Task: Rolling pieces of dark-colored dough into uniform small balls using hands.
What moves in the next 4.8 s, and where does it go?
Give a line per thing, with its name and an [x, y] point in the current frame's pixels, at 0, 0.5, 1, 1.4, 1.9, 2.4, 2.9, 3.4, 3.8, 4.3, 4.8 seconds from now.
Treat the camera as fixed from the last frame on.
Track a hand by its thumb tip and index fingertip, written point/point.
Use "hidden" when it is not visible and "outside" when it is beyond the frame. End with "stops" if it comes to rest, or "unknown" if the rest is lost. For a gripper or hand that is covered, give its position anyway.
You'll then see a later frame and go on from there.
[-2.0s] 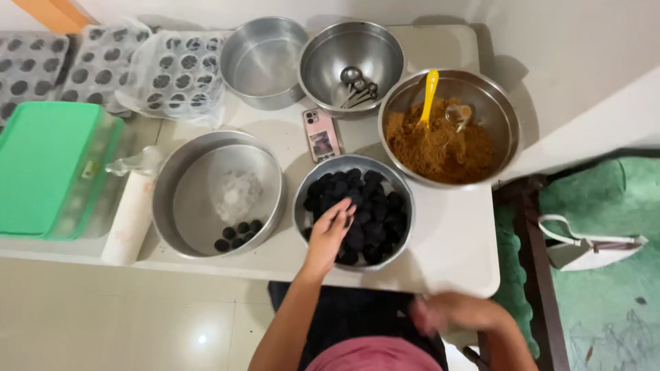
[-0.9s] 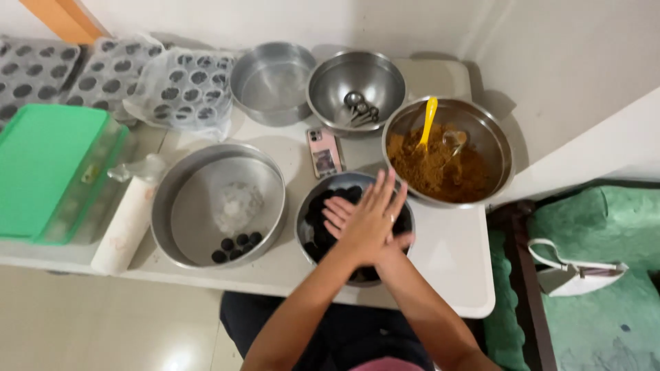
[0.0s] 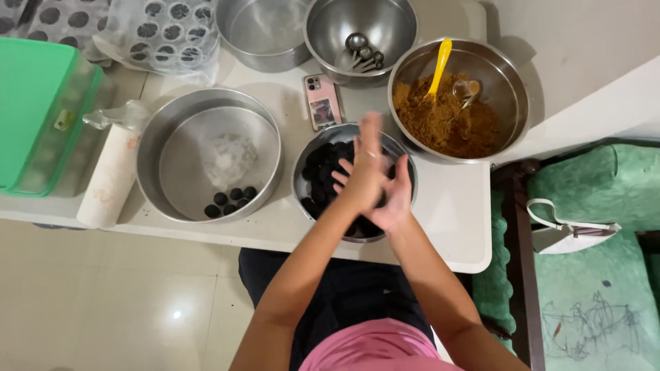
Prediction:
dark dough ball: [390, 172] hidden hidden hidden [369, 155] [369, 161] [369, 167] hidden hidden hidden hidden
left hand: [386, 151]/[375, 117] [406, 157]/[386, 111] [359, 152]/[375, 136] [360, 150]/[381, 139] [355, 152]/[369, 139] [327, 139]/[344, 161] [352, 149]/[351, 114] [374, 160]/[384, 128] [383, 159]/[389, 128] [401, 180]/[395, 129] [423, 239]/[429, 173]
right hand: [410, 156]/[354, 152] [422, 154]/[366, 137] [356, 145]/[396, 105] [350, 136]/[393, 94] [444, 113]/[393, 97] [418, 136]/[373, 131] [375, 145]/[358, 138] [379, 141]/[349, 138] [379, 147]/[352, 139] [375, 156]/[346, 139] [360, 157]/[329, 154]

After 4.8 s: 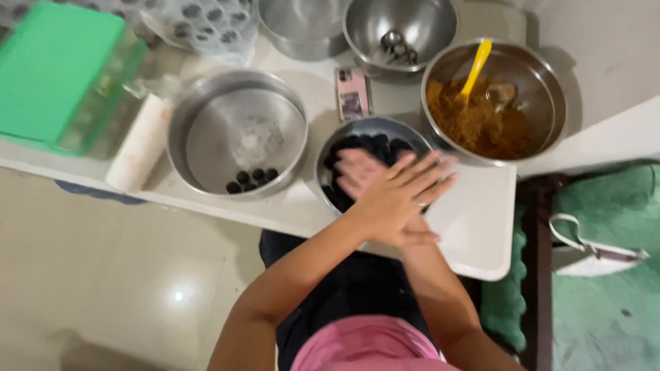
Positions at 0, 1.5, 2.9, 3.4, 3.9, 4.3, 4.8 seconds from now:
left hand: [438, 241]/[452, 175] [418, 185]/[426, 138] [416, 174]/[416, 119] [431, 200]/[435, 150] [421, 188]/[424, 129] [424, 188]/[423, 134] [424, 175]/[422, 127]
right hand: [382, 156]/[351, 150] [387, 152]/[337, 150] [408, 151]/[376, 128] [372, 157]/[331, 158] [376, 161]/[344, 148] [361, 169]/[327, 166] [382, 158]/[337, 154]

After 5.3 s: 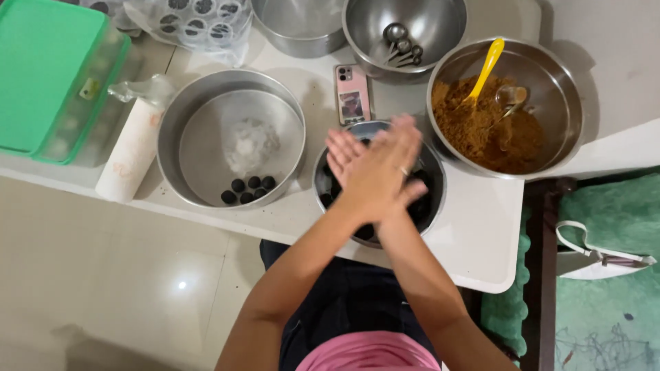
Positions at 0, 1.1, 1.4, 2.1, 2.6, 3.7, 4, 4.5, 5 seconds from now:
dark dough ball: hidden hidden [376, 182] [379, 184] [390, 178] [379, 186] [379, 183] [376, 183] [373, 183]
left hand: [426, 185]/[417, 129] [414, 175]/[418, 133] [344, 132]/[367, 101] [359, 131]/[374, 113] [382, 189]/[391, 171] [351, 156]/[356, 124] [363, 161]/[373, 136] [364, 152]/[368, 139] [365, 162]/[373, 137]
right hand: [382, 145]/[344, 130] [381, 153]/[339, 141] [394, 143]/[345, 135] [403, 155]/[351, 143] [399, 144]/[362, 131] [384, 174]/[368, 135] [381, 158]/[374, 137] [408, 148]/[380, 136] [389, 151]/[356, 146]

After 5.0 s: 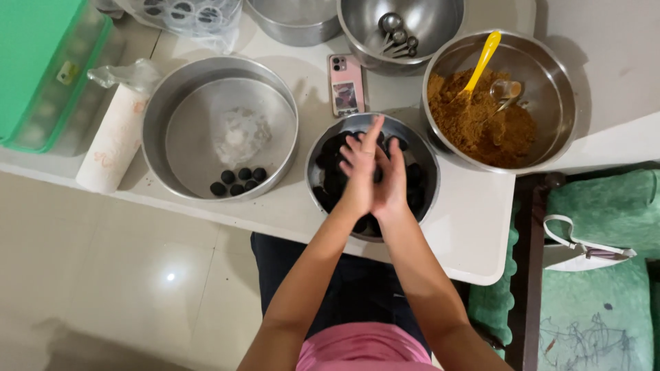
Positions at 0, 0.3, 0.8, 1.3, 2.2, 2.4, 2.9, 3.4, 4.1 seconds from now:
left hand: [371, 152]/[379, 126] [389, 150]/[366, 96] [375, 139]/[371, 82] [420, 190]/[422, 138] [440, 226]/[451, 162] [409, 193]/[421, 142] [421, 184]/[412, 112] [431, 164]/[416, 103] [445, 170]/[436, 134]
right hand: [396, 142]/[361, 135] [372, 155]/[365, 135] [404, 139]/[365, 128] [386, 145]/[345, 132] [395, 152]/[349, 142] [413, 145]/[367, 123] [419, 149]/[362, 133] [426, 144]/[379, 118] [407, 139]/[362, 125]

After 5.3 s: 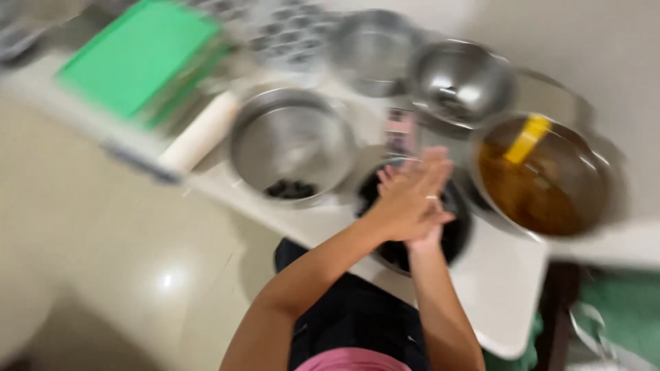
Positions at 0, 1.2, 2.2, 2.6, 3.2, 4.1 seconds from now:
dark dough ball: hidden [420, 220] [412, 215] [432, 203] hidden hidden
left hand: [449, 222]/[447, 165] [414, 198]/[426, 180] [396, 173]/[402, 151] [390, 182]/[393, 159] [464, 231]/[477, 184] [466, 219]/[484, 159]
right hand: [443, 196]/[410, 164] [420, 196]/[412, 183] [414, 190]/[402, 178] [450, 176]/[421, 159] [441, 182]/[403, 166] [438, 171]/[396, 157]

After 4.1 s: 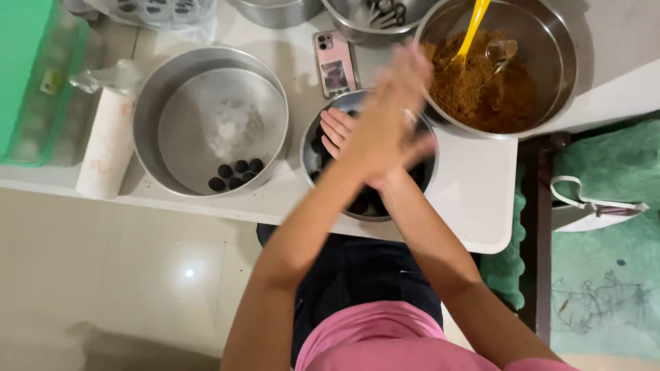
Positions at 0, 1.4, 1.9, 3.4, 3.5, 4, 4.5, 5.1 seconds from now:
dark dough ball: hidden hidden hidden hidden hidden [368, 171] [366, 168] [276, 147]
left hand: [423, 161]/[426, 87] [423, 216]/[430, 136] [419, 181]/[404, 94] [457, 217]/[454, 137] [428, 177]/[416, 101] [382, 154]/[365, 97] [364, 183]/[367, 154] [284, 156]/[278, 139]
right hand: [382, 113]/[335, 109] [388, 128]/[324, 128] [408, 128]/[352, 119] [384, 134]/[328, 142] [361, 140]/[325, 142] [399, 137]/[354, 127] [398, 129]/[335, 123] [415, 132]/[363, 128]

